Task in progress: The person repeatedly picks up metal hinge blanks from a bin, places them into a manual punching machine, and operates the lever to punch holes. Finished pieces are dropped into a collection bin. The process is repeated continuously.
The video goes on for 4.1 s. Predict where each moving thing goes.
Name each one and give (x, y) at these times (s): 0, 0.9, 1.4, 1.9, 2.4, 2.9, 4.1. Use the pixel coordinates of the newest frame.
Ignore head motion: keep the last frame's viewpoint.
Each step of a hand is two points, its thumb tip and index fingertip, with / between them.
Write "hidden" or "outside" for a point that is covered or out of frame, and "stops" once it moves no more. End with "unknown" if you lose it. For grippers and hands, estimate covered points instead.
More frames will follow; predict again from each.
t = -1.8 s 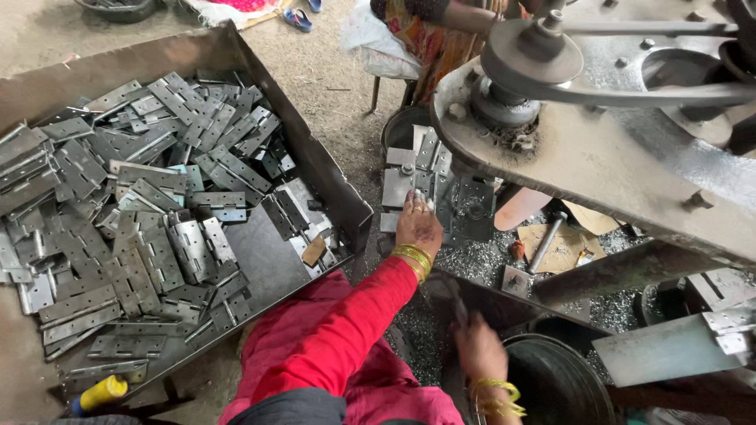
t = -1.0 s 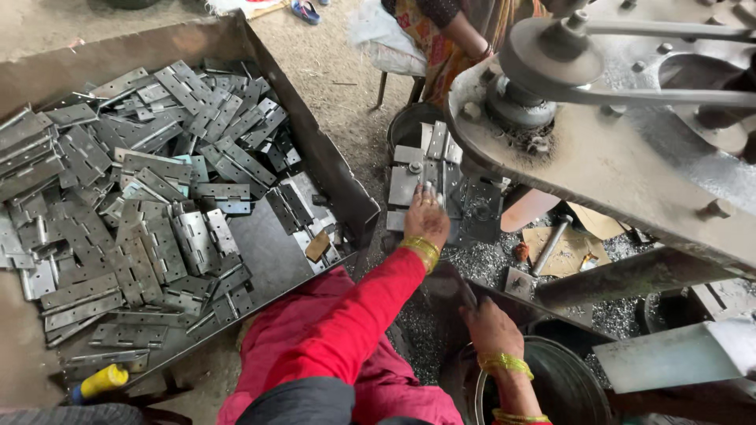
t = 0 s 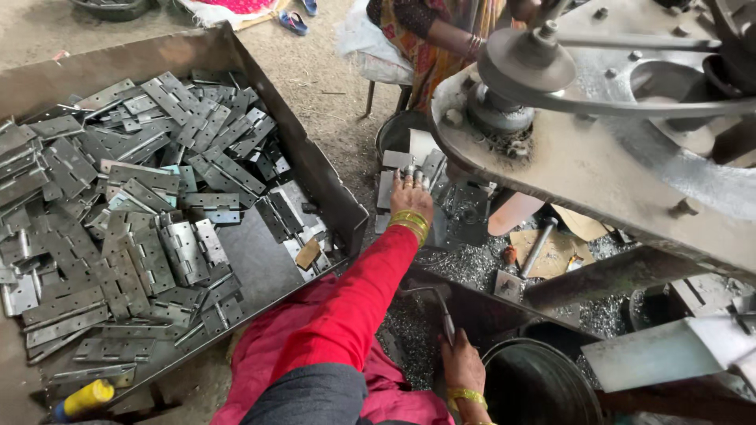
bent metal lever handle: (446, 321) (458, 285) (448, 323) (447, 319) (450, 313) (456, 313) (457, 272)
steel hinge: hidden (435, 207) (425, 204) (421, 194) (427, 181) (416, 167) (420, 162)
left hand: (427, 190)/(424, 173) (451, 228)/(447, 221) (424, 233)/(421, 237) (425, 230)/(420, 229) (425, 215)/(422, 212) (429, 196)/(425, 192) (287, 237)/(266, 209)
right hand: (444, 333)/(459, 334) (469, 283)/(501, 266) (444, 334)/(458, 331) (445, 331)/(459, 330) (447, 331)/(466, 326) (451, 326)/(465, 331) (476, 271)/(489, 267)

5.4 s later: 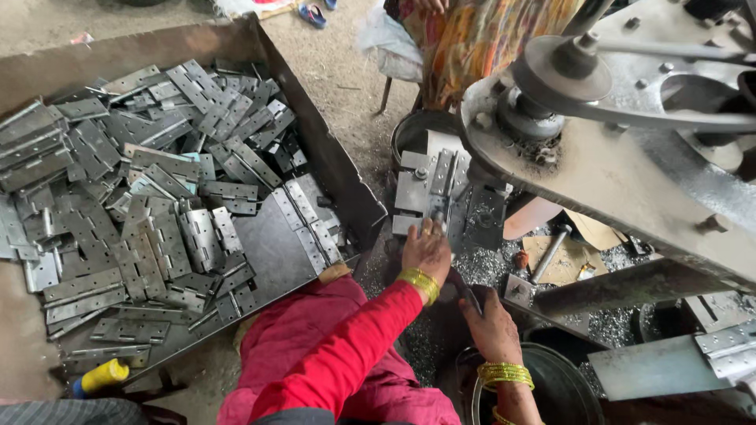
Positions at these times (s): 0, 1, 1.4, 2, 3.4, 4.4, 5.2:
bent metal lever handle: (464, 290) (464, 306) (468, 301) (457, 320) (470, 286) (474, 283) hidden
steel hinge: (437, 214) (443, 186) (452, 181) (452, 174) hidden hidden hidden
left hand: (444, 250)/(439, 229) (422, 198)/(434, 197) (419, 186)/(427, 186) (442, 209)/(438, 208) (449, 167)/(459, 160) (447, 251)/(434, 203) (436, 255)/(437, 229)
right hand: (467, 304)/(488, 296) (459, 327)/(475, 330) (463, 322)/(482, 323) (448, 336)/(467, 332) (486, 279)/(502, 269) (492, 267)/(505, 264) (469, 279)/(487, 254)

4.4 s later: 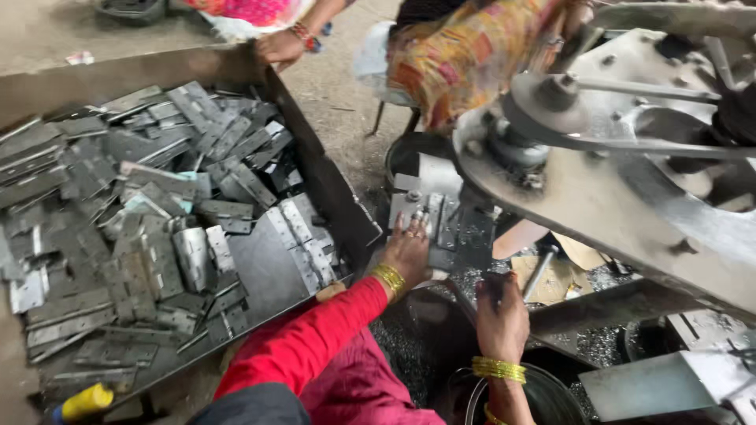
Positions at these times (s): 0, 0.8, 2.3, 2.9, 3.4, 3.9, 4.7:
bent metal lever handle: (467, 305) hidden (458, 318) (453, 338) (451, 342) (453, 342) (472, 301)
steel hinge: hidden hidden (440, 246) (433, 218) (439, 205) (447, 197) hidden
left hand: (440, 272)/(427, 225) (429, 276)/(430, 251) (431, 269)/(432, 245) (429, 255)/(425, 249) (413, 208)/(425, 208) (437, 230)/(432, 223) (304, 229)/(312, 218)
right hand: (484, 289)/(496, 285) (462, 300)/(479, 275) (457, 328)/(472, 319) (448, 348)/(465, 349) (447, 351)/(462, 348) (445, 359)/(460, 359) (501, 310)/(508, 311)

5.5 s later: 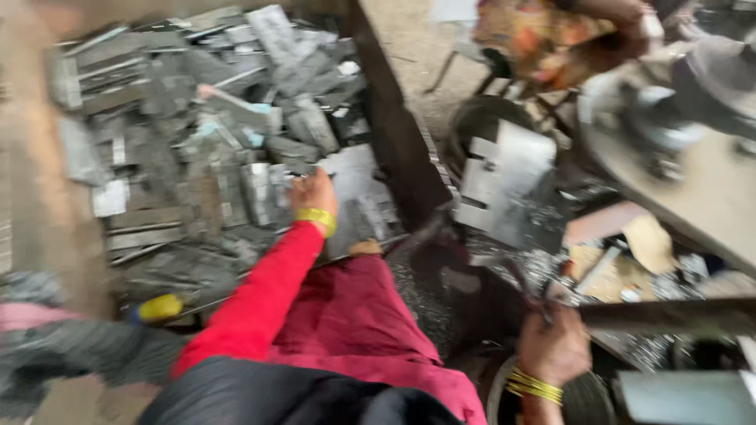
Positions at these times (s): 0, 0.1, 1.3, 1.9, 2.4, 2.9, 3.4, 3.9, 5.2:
bent metal lever handle: (520, 281) (525, 292) (503, 309) (501, 315) (503, 313) (523, 294) (513, 286) (505, 303) (496, 314)
steel hinge: (310, 174) (368, 190) (509, 194) (520, 179) (528, 169) hidden hidden hidden hidden
steel hinge: hidden hidden hidden hidden hidden (541, 227) (506, 218) (510, 206) (527, 168)
left hand: (330, 190)/(328, 179) (371, 203)/(374, 193) (500, 225)/(495, 225) (489, 176)/(493, 177) (504, 207)/(501, 191) (519, 243)/(531, 230) (495, 242)/(493, 227) (497, 235)/(497, 219) (511, 181)/(507, 172)
right hand: (539, 305)/(548, 304) (537, 307)/(544, 307) (495, 326)/(507, 332) (493, 326)/(507, 332) (495, 327)/(510, 334) (537, 296)/(555, 287) (520, 298)/(545, 296) (492, 324)/(501, 328) (492, 328)/(503, 330)

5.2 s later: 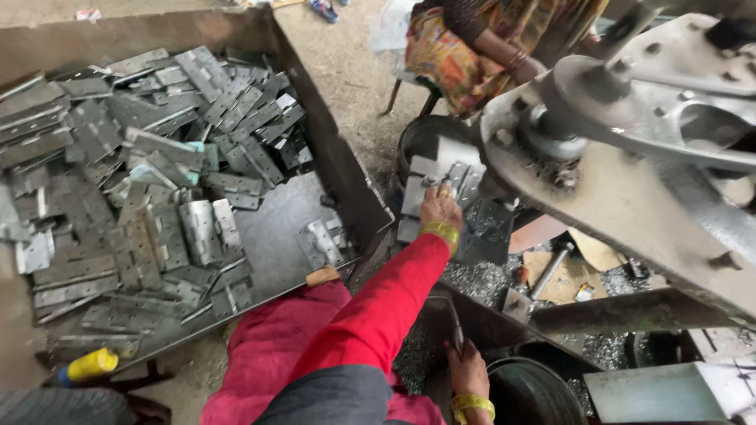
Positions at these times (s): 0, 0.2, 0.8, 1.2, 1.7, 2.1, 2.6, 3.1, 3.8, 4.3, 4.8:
bent metal lever handle: (456, 326) (461, 322) (470, 323) (465, 319) (462, 313) (462, 315) (464, 314) (462, 318) (457, 327) (459, 327) (466, 314)
steel hinge: (321, 242) (321, 242) (322, 242) (307, 240) (404, 235) (443, 235) (445, 215) (446, 199) (452, 188) (461, 191) (458, 180)
left hand: (452, 194)/(448, 185) (455, 205)/(452, 197) (321, 233)/(311, 214) (307, 247)/(303, 243) (397, 244)/(393, 219) (441, 265)/(439, 253) (431, 248)/(427, 240) (435, 206)/(440, 206) (433, 193)/(439, 197) (428, 183)/(435, 185) (451, 198)/(443, 181)
right hand: (453, 341)/(465, 342) (451, 341)/(462, 348) (458, 338)/(471, 337) (449, 333)/(463, 334) (455, 330)/(471, 330) (460, 328)/(477, 330) (457, 336)/(471, 337) (458, 337)/(471, 346) (456, 333)/(466, 338) stops

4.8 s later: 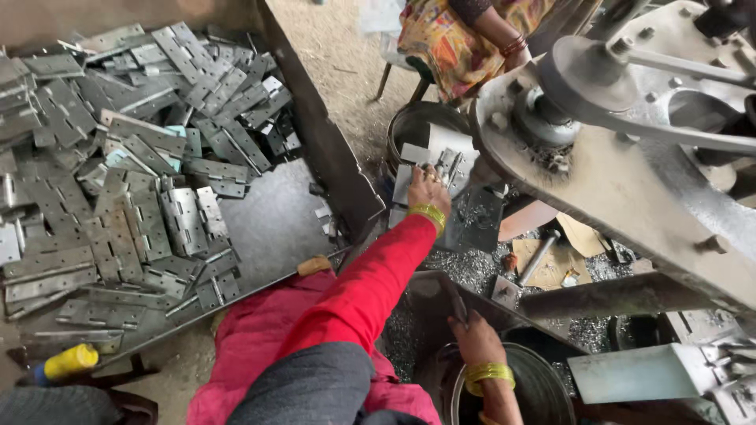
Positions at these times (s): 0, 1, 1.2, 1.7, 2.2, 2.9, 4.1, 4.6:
steel hinge: hidden (443, 213) (434, 224) (437, 203) (437, 181) (436, 171) (451, 173) (451, 173)
steel hinge: hidden hidden hidden hidden hidden hidden (253, 222) (425, 212)
left hand: (441, 186)/(434, 169) (458, 235)/(453, 232) (435, 246)/(431, 241) (413, 202)/(418, 195) (428, 181)/(435, 184) (461, 190)/(462, 184) (261, 221)/(258, 224) (413, 225)/(412, 198)
right hand: (446, 323)/(458, 327) (454, 313)/(483, 303) (450, 309)/(473, 302) (449, 327)/(461, 331) (450, 320)/(466, 324) (448, 327)/(460, 335) (452, 321)/(469, 318) (446, 324)/(462, 327)

